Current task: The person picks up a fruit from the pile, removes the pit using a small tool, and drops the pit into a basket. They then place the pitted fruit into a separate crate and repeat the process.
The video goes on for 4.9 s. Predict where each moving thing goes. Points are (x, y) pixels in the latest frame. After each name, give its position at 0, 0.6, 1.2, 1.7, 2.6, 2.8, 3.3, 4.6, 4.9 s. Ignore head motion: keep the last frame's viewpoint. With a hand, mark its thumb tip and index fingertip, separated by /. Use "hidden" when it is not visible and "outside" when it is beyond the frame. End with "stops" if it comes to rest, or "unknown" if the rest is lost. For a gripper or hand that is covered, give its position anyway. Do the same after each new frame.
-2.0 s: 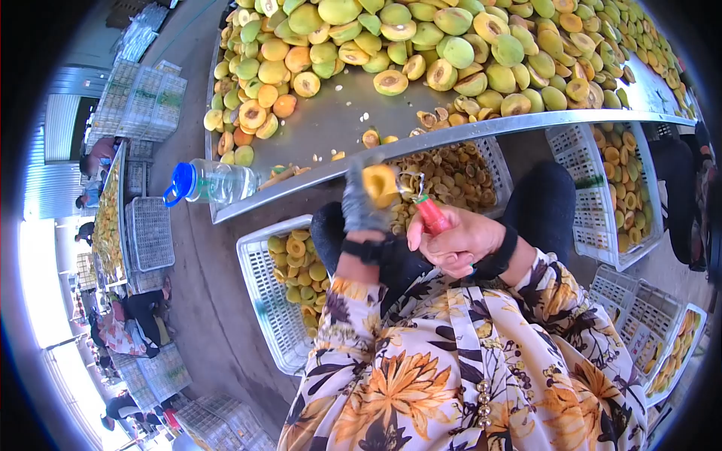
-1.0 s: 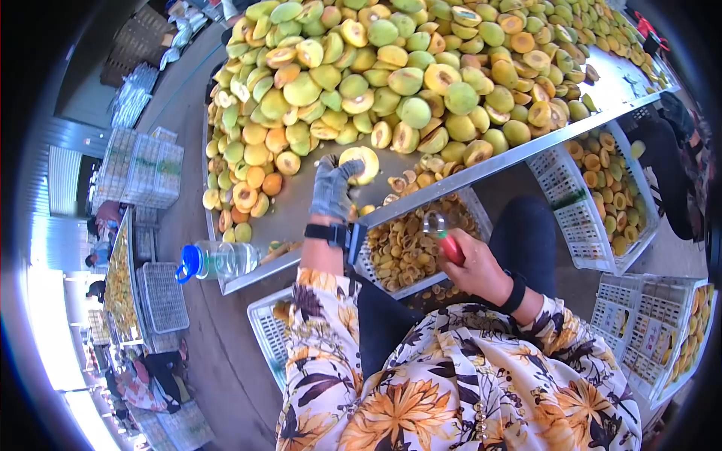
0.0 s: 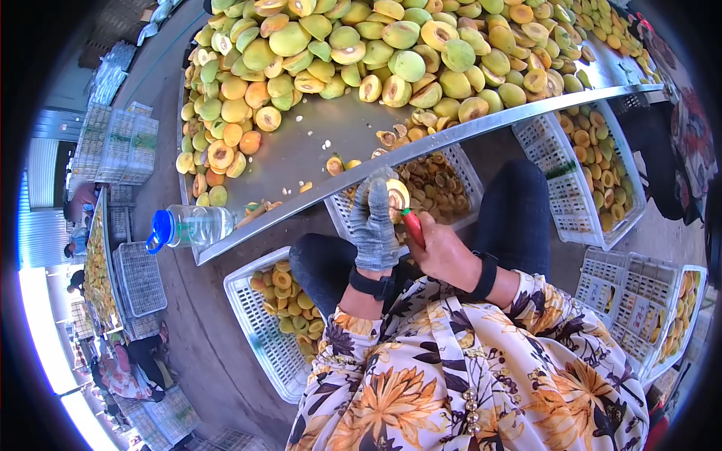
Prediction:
red-handled pitting tool: (412, 224) (404, 236) (395, 240) (386, 240) (411, 218) (439, 225) (468, 159) (418, 224) (419, 232)
yellow peach half: (395, 198) (387, 216) (382, 216) (376, 210) hidden hidden hidden hidden hidden
yellow peach half: (370, 88) (370, 88) (370, 88) (370, 88) (370, 88) (369, 87) (401, 121) (398, 200) (405, 204)
left hand: (375, 186)/(383, 173) (372, 190)/(380, 185) (369, 190)/(377, 190) (363, 190)/(372, 189) (303, 156)/(288, 143) (383, 94)/(364, 78) (422, 139)/(389, 90) (375, 181)/(384, 168) (385, 183)/(393, 176)
right hand: (413, 240)/(421, 229) (413, 263)/(407, 252) (404, 271)/(398, 265) (389, 271)/(383, 271) (420, 226)/(418, 215) (445, 238)/(442, 224) (450, 173)/(458, 151) (418, 245)/(422, 225) (420, 250)/(424, 236)

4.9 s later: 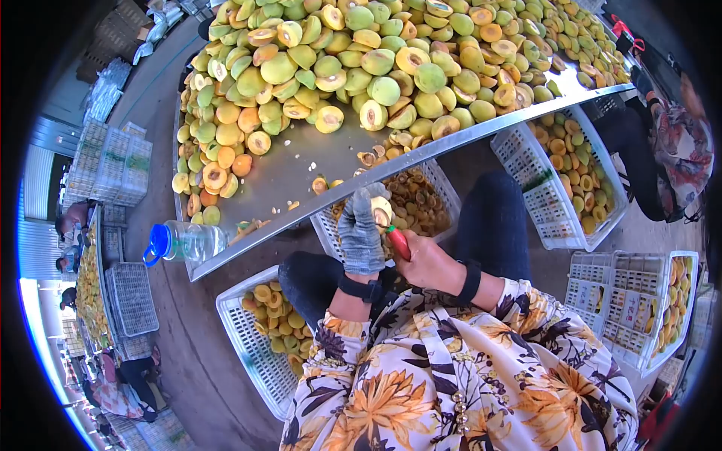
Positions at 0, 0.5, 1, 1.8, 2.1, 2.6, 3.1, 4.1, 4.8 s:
red-handled pitting tool: (397, 240) (385, 247) (407, 238) (437, 194) (404, 165) (388, 210) (388, 229) (372, 233) (387, 222)
yellow peach half: (380, 212) (373, 221) (275, 272) hidden hidden hidden hidden hidden hidden
yellow peach half: (328, 118) (328, 118) (328, 118) (349, 119) (376, 171) (358, 189) (377, 203) (361, 212) (289, 251)
left hand: (361, 194)/(370, 189) (362, 191)/(374, 197) (266, 256)/(265, 250) (356, 123)/(344, 115) (369, 168)/(370, 155) (332, 176)/(347, 165) (364, 173)/(380, 181) (348, 186)/(362, 191) (291, 241)/(282, 226)
right hand: (398, 256)/(401, 244) (391, 277)/(387, 275) (414, 250)/(408, 244) (428, 211)/(433, 185) (378, 186)/(388, 167) (380, 228)/(392, 215) (393, 247)/(393, 235) (376, 264)/(368, 263) (385, 256)/(384, 253)

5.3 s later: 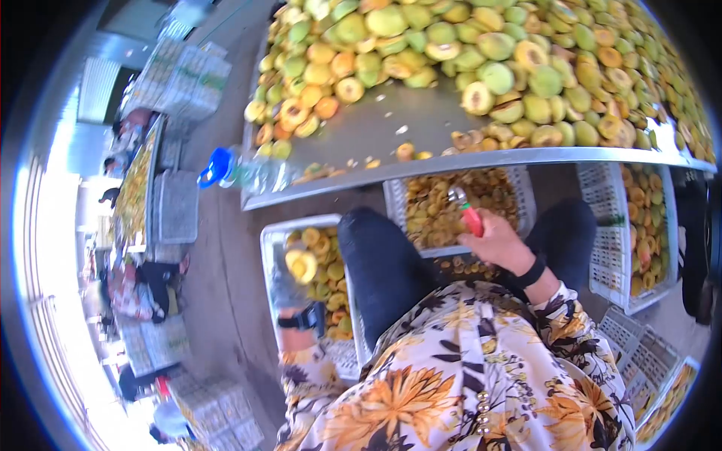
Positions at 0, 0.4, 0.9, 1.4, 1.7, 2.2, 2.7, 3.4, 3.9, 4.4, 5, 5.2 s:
red-handled pitting tool: (470, 218) (496, 208) (548, 187) (514, 161) (479, 182) (479, 216) (453, 222) (463, 186) (453, 221) (446, 230) (446, 226) (441, 234)
large yellow peach half: (477, 98) (477, 98) (480, 105) (480, 167) (430, 175) (465, 187) (438, 198) (428, 183) (440, 196) (435, 203) (441, 198) (436, 206)
left hand: (295, 255)/(293, 245) (411, 126)/(392, 105) (492, 114)/(482, 100) (458, 167)/(463, 143) (409, 162)/(421, 159) (459, 180)/(453, 167) (431, 164)/(440, 164) (393, 165)/(423, 153) (418, 172)/(434, 161) (422, 156)/(451, 173) (429, 167)/(439, 164) (433, 175)/(445, 175)
right hand: (463, 238)/(470, 227) (485, 226)/(496, 215) (532, 196)/(536, 187) (499, 173)/(489, 176) (468, 198)/(481, 184) (471, 233)/(482, 223) (456, 239)/(458, 224) (438, 194)/(443, 197) (441, 237)/(453, 227) (447, 246)/(448, 235) (446, 248)/(446, 238) (445, 253)/(447, 242)

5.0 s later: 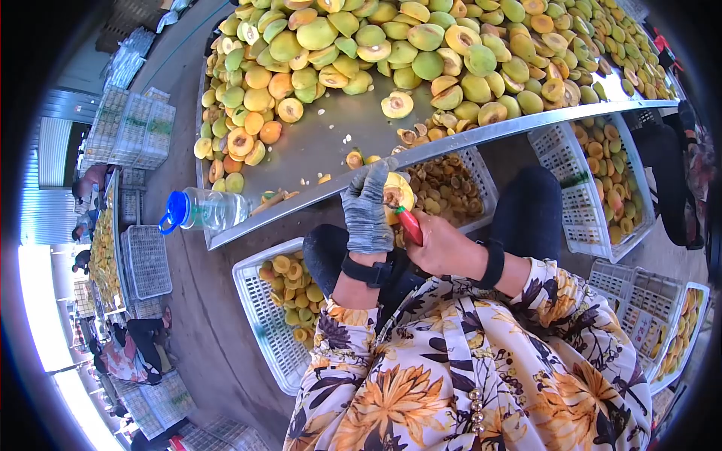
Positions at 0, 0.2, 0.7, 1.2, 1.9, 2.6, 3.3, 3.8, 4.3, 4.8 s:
red-handled pitting tool: (408, 223) (405, 232) (389, 235) (408, 222) (472, 221) (420, 208) (425, 225) (421, 236) (419, 225) (412, 234)
large yellow peach half: (396, 196) (394, 206) (387, 207) (318, 231) hidden hidden hidden hidden hidden hidden
yellow peach half: (397, 105) (397, 105) (397, 105) (397, 105) (408, 112) (382, 206) (405, 202) (406, 215) (404, 200) (394, 214)
left hand: (378, 168)/(387, 163) (384, 175)/(396, 173) (363, 178)/(384, 174) (326, 225)/(303, 205) (411, 111)/(395, 98) (360, 180)/(378, 175) (377, 183)/(389, 173) (392, 181)/(403, 182) (369, 177)/(392, 171) (395, 175)/(401, 177)
right hand: (413, 244)/(411, 235) (413, 250)/(413, 238) (387, 274)/(383, 269) (410, 256)/(407, 250) (465, 241)/(470, 228) (425, 224)/(434, 213) (425, 243)/(431, 230) (428, 254)/(428, 240) (422, 242)/(420, 225) (421, 249)/(419, 234)

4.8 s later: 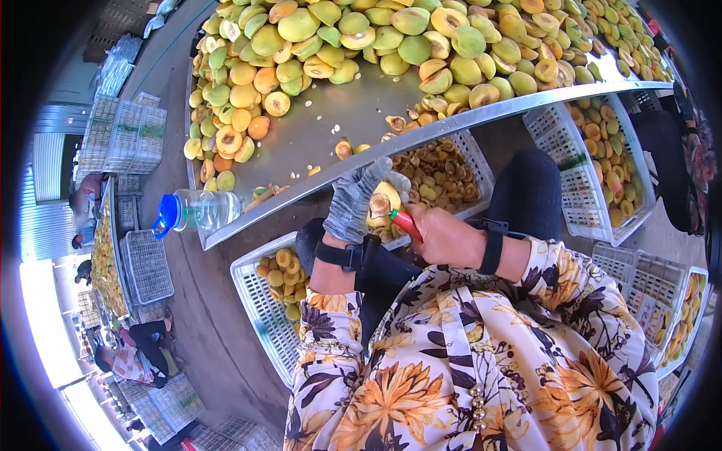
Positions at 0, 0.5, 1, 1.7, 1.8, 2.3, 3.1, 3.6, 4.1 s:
red-handled pitting tool: (405, 223) (411, 204) (406, 221) (401, 228) (401, 230) (410, 221) (492, 188) (455, 178) (442, 207)
yellow peach half: (384, 203) (388, 176) (394, 192) (386, 202) (386, 194) (292, 233) hidden hidden hidden
bunch of green-yellow peach halves: hidden hidden hidden hidden hidden hidden outside (339, 78) (379, 84)
left hand: (383, 163)/(390, 164) (352, 160)/(374, 150) (367, 160)/(390, 166) (379, 171)/(389, 173) (378, 166)/(388, 168) (267, 221)/(278, 208) outside (353, 68)/(327, 50) outside
right hand: (415, 238)/(412, 223) (409, 222)/(411, 207) (411, 241)/(413, 229) (406, 266)/(398, 264) (404, 267)/(395, 264) (413, 237)/(407, 229) (484, 205)/(485, 193) (451, 189)/(454, 182) (451, 216)/(453, 209)

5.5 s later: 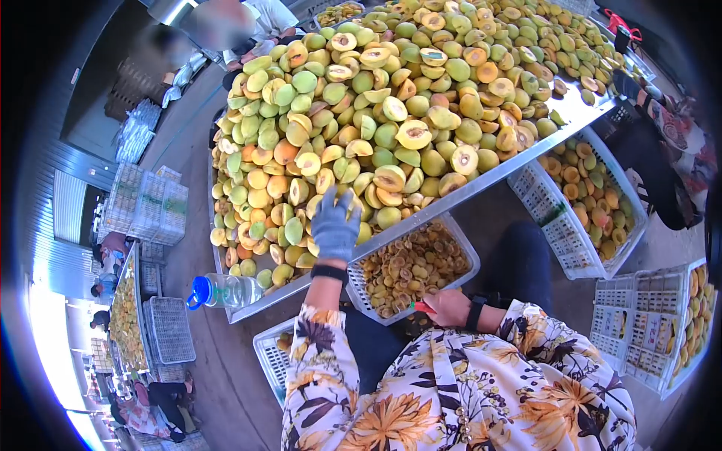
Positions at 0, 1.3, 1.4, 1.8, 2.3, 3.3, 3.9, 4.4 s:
red-handled pitting tool: (421, 307) (465, 344) (462, 346) (429, 326) (419, 306) (409, 288) (396, 296) (403, 306)
large yellow peach half: hidden (368, 331) (377, 337) (399, 308) (401, 291) (393, 309) (370, 290) (388, 297)
left hand: (360, 211)/(349, 194) (345, 337)/(360, 315) (349, 334)/(371, 316) (371, 300)/(387, 287) (387, 289)/(387, 272) (365, 273)/(395, 274) (343, 283)/(355, 272) (370, 283)/(378, 271)
right hand: (430, 314)/(431, 307) (460, 360)/(472, 338) (454, 362)/(467, 340) (426, 340)/(437, 325) (419, 320)/(424, 311) (403, 310)/(410, 277) (392, 312)/(400, 301) (408, 321)/(409, 309)

